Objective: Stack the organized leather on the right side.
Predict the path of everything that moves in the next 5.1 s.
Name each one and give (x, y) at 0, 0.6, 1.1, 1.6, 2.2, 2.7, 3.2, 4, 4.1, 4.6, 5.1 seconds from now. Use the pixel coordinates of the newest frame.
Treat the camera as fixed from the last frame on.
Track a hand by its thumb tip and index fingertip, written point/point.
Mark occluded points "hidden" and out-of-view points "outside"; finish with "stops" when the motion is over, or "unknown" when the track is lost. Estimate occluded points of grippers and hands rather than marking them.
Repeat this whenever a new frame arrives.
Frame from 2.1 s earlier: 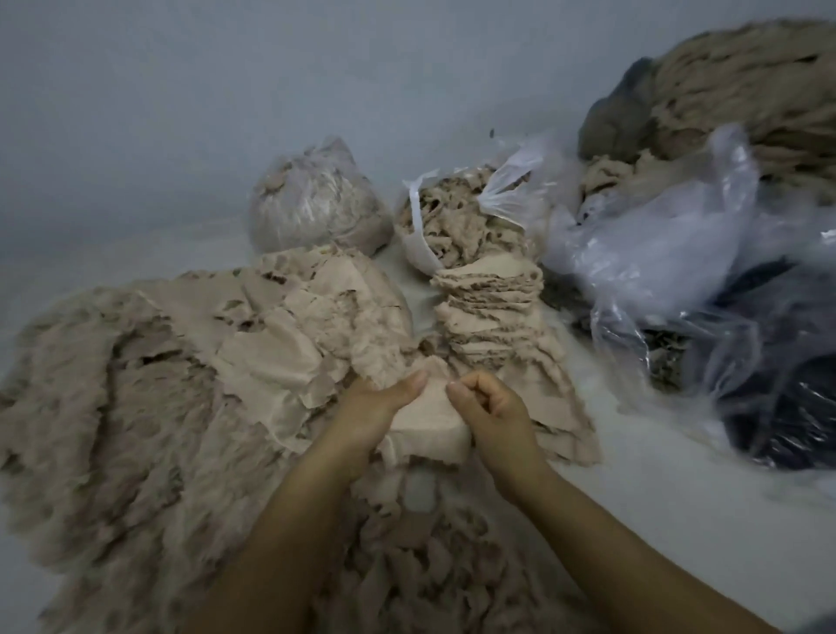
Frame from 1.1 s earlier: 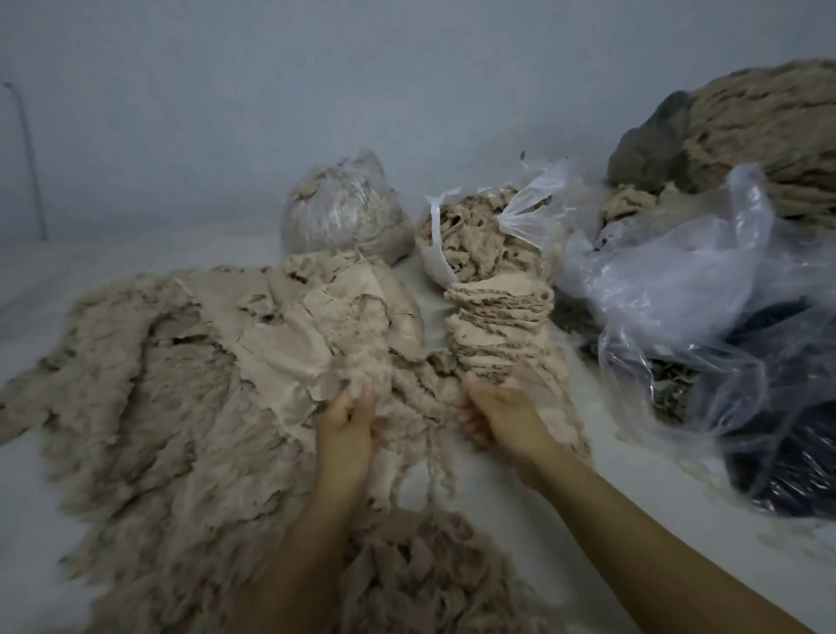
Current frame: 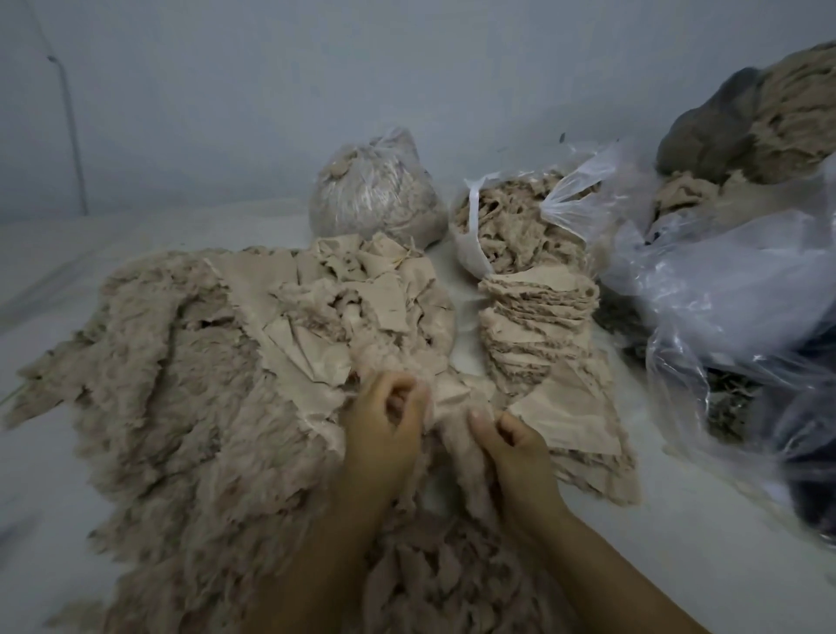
beige leather piece: (464, 451) (463, 438) (462, 445) (479, 449) (439, 416) (507, 457) (476, 436) (567, 409) (556, 410) (580, 416) (580, 416)
left hand: (422, 380)/(416, 380) (461, 402)/(469, 395) (447, 448)/(461, 400) (444, 455)/(457, 437) (409, 363)/(425, 378) (445, 375)/(463, 405) (451, 373)/(470, 389) (435, 380)/(447, 379) (416, 365)/(401, 354) (343, 357)/(366, 352) (413, 404)/(413, 392)
right hand: (471, 408)/(466, 441) (460, 426)/(467, 430) (483, 418)/(484, 424) (499, 396)/(486, 432) (489, 454)/(503, 491) (503, 385)/(487, 412) (498, 398)/(453, 438) (592, 396)/(582, 387) (544, 394)/(532, 389) (493, 367)/(483, 371) (395, 485)/(388, 477)

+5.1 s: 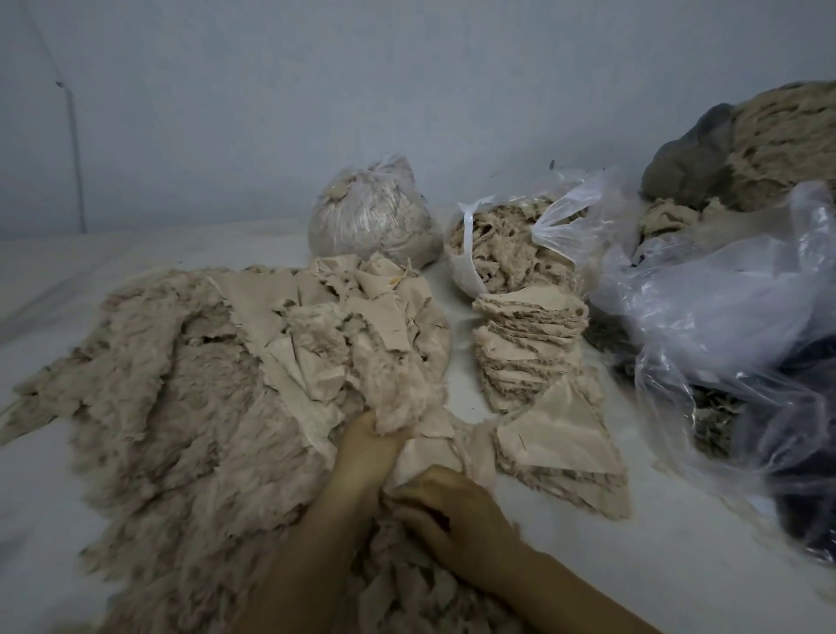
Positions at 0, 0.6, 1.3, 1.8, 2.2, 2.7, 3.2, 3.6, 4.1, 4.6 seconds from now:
beige leather piece: (438, 457) (415, 445) (483, 459) (464, 477) (472, 463) (432, 441) (442, 441) (431, 444) (520, 451) (538, 435)
left hand: (410, 420)/(410, 408) (373, 356)/(440, 389) (399, 371)/(417, 389) (441, 397)/(440, 421) (469, 438)/(462, 433) (431, 413)/(437, 417) (414, 397)/(413, 398) (427, 409)/(445, 408) (432, 389)/(437, 411) (449, 401)/(469, 418)
right hand: (392, 500)/(385, 492) (422, 447)/(430, 414) (486, 406)/(478, 428) (451, 426)/(459, 444) (466, 402)/(467, 428) (486, 460)/(513, 479) (467, 478)/(493, 512) (477, 496)/(491, 521) (534, 390)/(541, 424) (541, 374)/(537, 392)

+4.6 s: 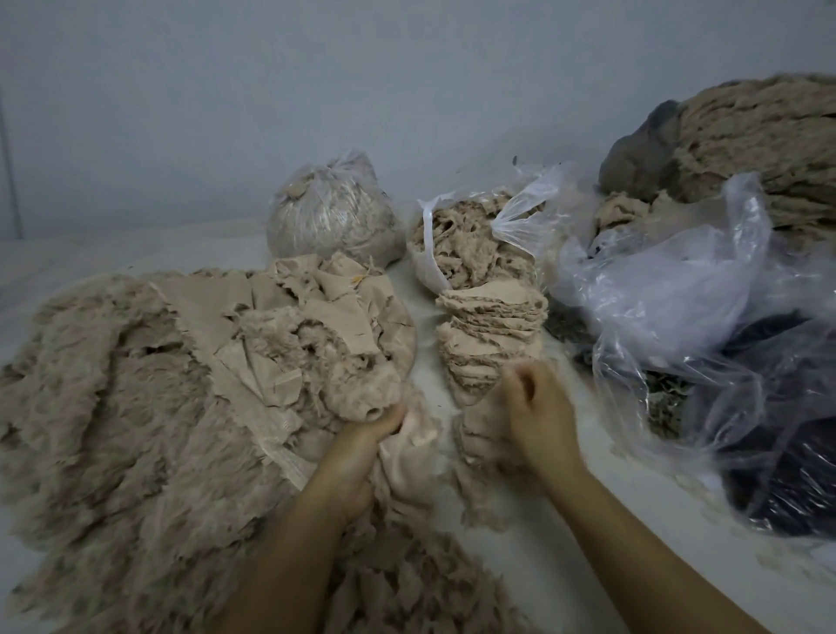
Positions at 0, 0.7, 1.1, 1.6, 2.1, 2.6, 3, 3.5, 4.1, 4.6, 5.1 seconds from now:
beige leather piece: (494, 431) (530, 417) (530, 417) (530, 417) (530, 417) (530, 417) (530, 417) (530, 417) (530, 417) (530, 417) hidden
beige leather piece: (408, 457) (413, 467) (418, 464) (417, 450) (460, 441) (429, 437) (439, 477) (449, 484) (435, 512) (437, 509) (462, 470)
left hand: (410, 401)/(431, 416) (393, 397)/(403, 410) (413, 408)/(419, 418) (377, 379)/(389, 387) (343, 380)/(360, 396) (400, 393)/(401, 392) (386, 397)/(389, 394) (428, 405)/(434, 410) (448, 419)/(452, 436) (446, 417)/(455, 440) (403, 406)/(421, 418)
right hand: (501, 369)/(498, 387) (430, 421)/(450, 456) (455, 399)/(444, 435) (469, 412)/(470, 470) (478, 389)/(464, 414) (452, 401)/(427, 409) (434, 433)/(444, 452) (442, 424)/(439, 411) (416, 469)/(425, 413) (414, 470)/(437, 391) (463, 422)/(473, 389)

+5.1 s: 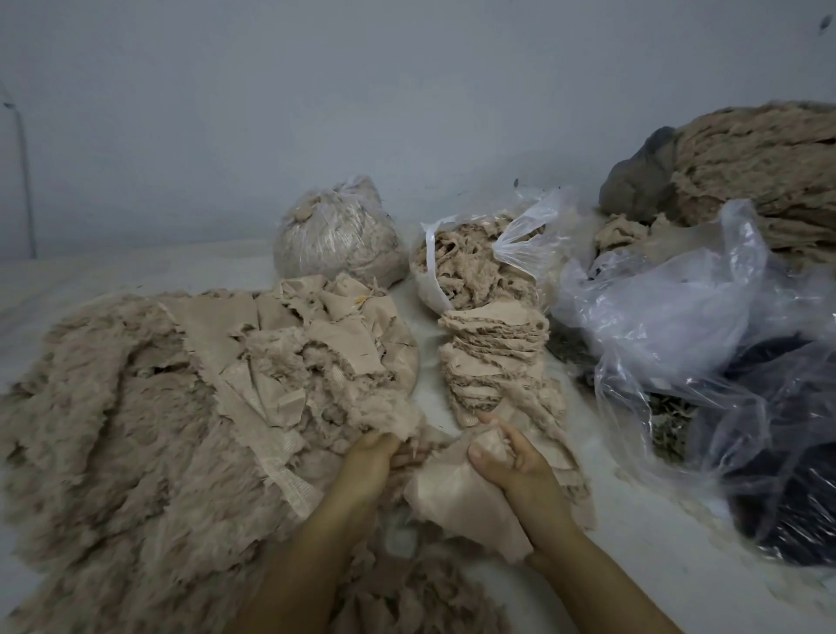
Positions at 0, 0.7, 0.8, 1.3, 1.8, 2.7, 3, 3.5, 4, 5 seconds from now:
beige leather piece: (464, 494) (481, 459) (507, 434) (499, 454) (509, 451) (518, 455) (506, 412) (510, 437) (523, 438) (523, 438)
left hand: (404, 428)/(422, 440) (407, 413)/(397, 458) (398, 413)/(389, 455) (472, 508)/(480, 511) (473, 440)/(469, 412) (422, 385)/(438, 406) (497, 418)/(482, 396) (434, 418)/(434, 422) (380, 395)/(378, 425) (355, 394)/(373, 391)
right hand: (465, 445)/(475, 411) (500, 400)/(500, 417) (539, 390)/(532, 407) (519, 440)/(511, 427) (513, 395)/(512, 408) (512, 396)/(527, 433) (527, 380)/(512, 398) (517, 437)/(513, 423) (402, 427)/(386, 475) (441, 405)/(427, 411)

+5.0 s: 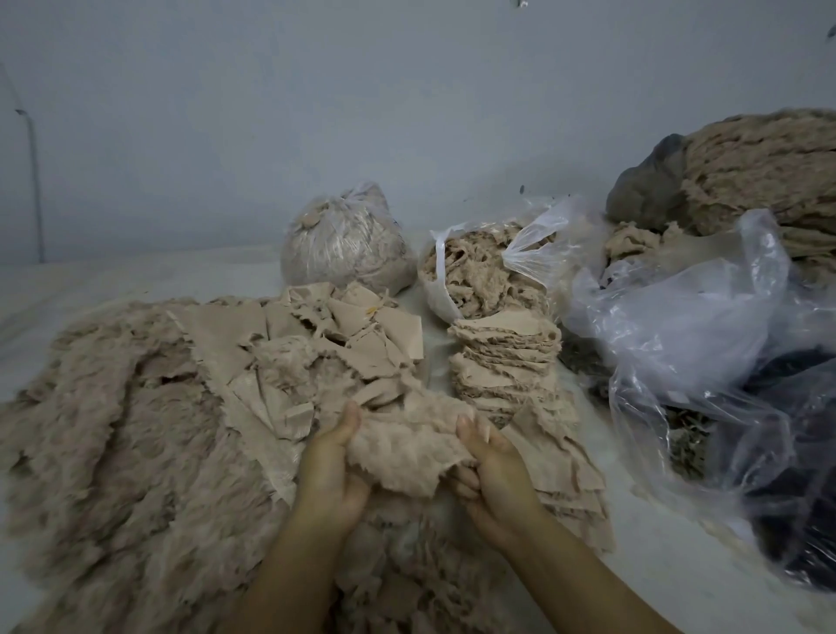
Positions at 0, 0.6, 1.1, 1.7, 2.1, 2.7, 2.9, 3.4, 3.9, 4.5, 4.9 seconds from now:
beige leather piece: (411, 444) (464, 452) (515, 446) (548, 435) (548, 435) (548, 435) (548, 435) hidden hidden hidden hidden
beige leather piece: hidden (409, 491) (405, 494) (422, 492) (429, 481) (433, 482) (491, 469) (499, 449) (507, 448) (532, 436) (532, 436)
left hand: (365, 404)/(384, 401) (419, 431)/(427, 440) (426, 439)/(421, 425) (428, 427)/(441, 435) (418, 420)/(415, 419) (401, 414)/(394, 408) (385, 412)/(383, 407) (397, 430)/(401, 430) (417, 445)/(419, 447) (370, 409)/(376, 436) (352, 361)/(361, 331)
right hand: (453, 416)/(439, 422) (454, 435)/(458, 457) (536, 414)/(538, 421) (421, 449)/(419, 463) (442, 433)/(444, 457) (444, 436)/(461, 460) (482, 419)/(484, 437) (515, 440)/(498, 413) (495, 422)/(489, 432) (414, 410)/(421, 393) (414, 376)/(402, 375)

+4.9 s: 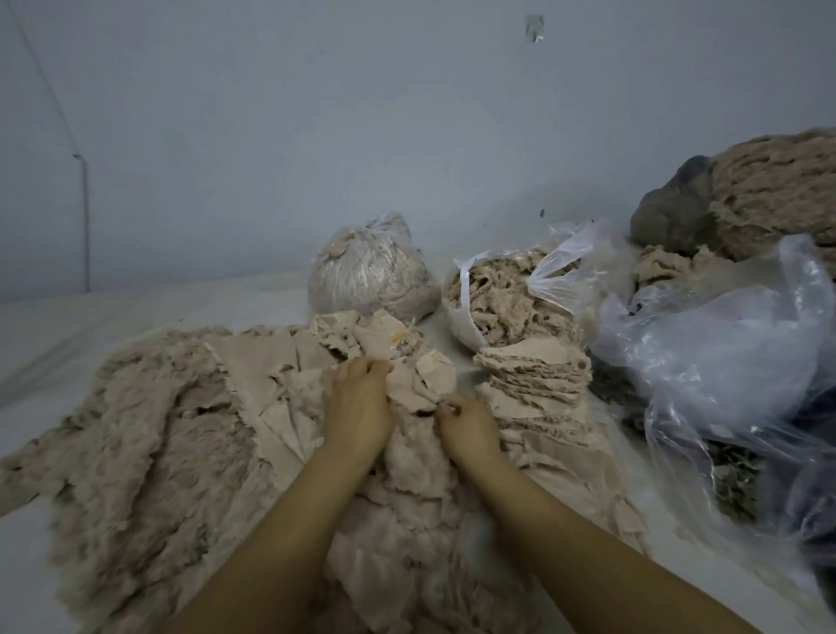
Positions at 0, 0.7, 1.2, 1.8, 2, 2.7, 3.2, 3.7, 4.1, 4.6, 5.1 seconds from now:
large beige pre-cut furry leather sheet: (372, 405) (364, 389) (334, 437) (351, 421) (351, 418) (351, 423) (356, 416) (356, 409) (357, 410) (357, 411) (356, 418)
beige leather piece: hidden hidden hidden (379, 539) (389, 529) (454, 554) (467, 565) (471, 536) (567, 466) (573, 469) (573, 469)
left hand: (380, 390)/(388, 360) (348, 363)/(352, 348) (373, 523)/(351, 496) (354, 448)/(353, 427) (349, 421)/(354, 442) (455, 473)/(453, 484) (460, 498)/(458, 531) (426, 454)/(439, 474) (433, 457)/(440, 462) (418, 461)/(413, 426) (339, 446)/(347, 436)
right hand: (441, 406)/(429, 405) (463, 365)/(455, 377) (430, 506)/(423, 502) (395, 555)/(420, 563) (402, 542)/(396, 534) (468, 516)/(440, 496) (482, 481)/(470, 500) (487, 513)/(480, 518) (580, 426)/(587, 432) (462, 448)/(454, 465) (416, 500)/(415, 504)

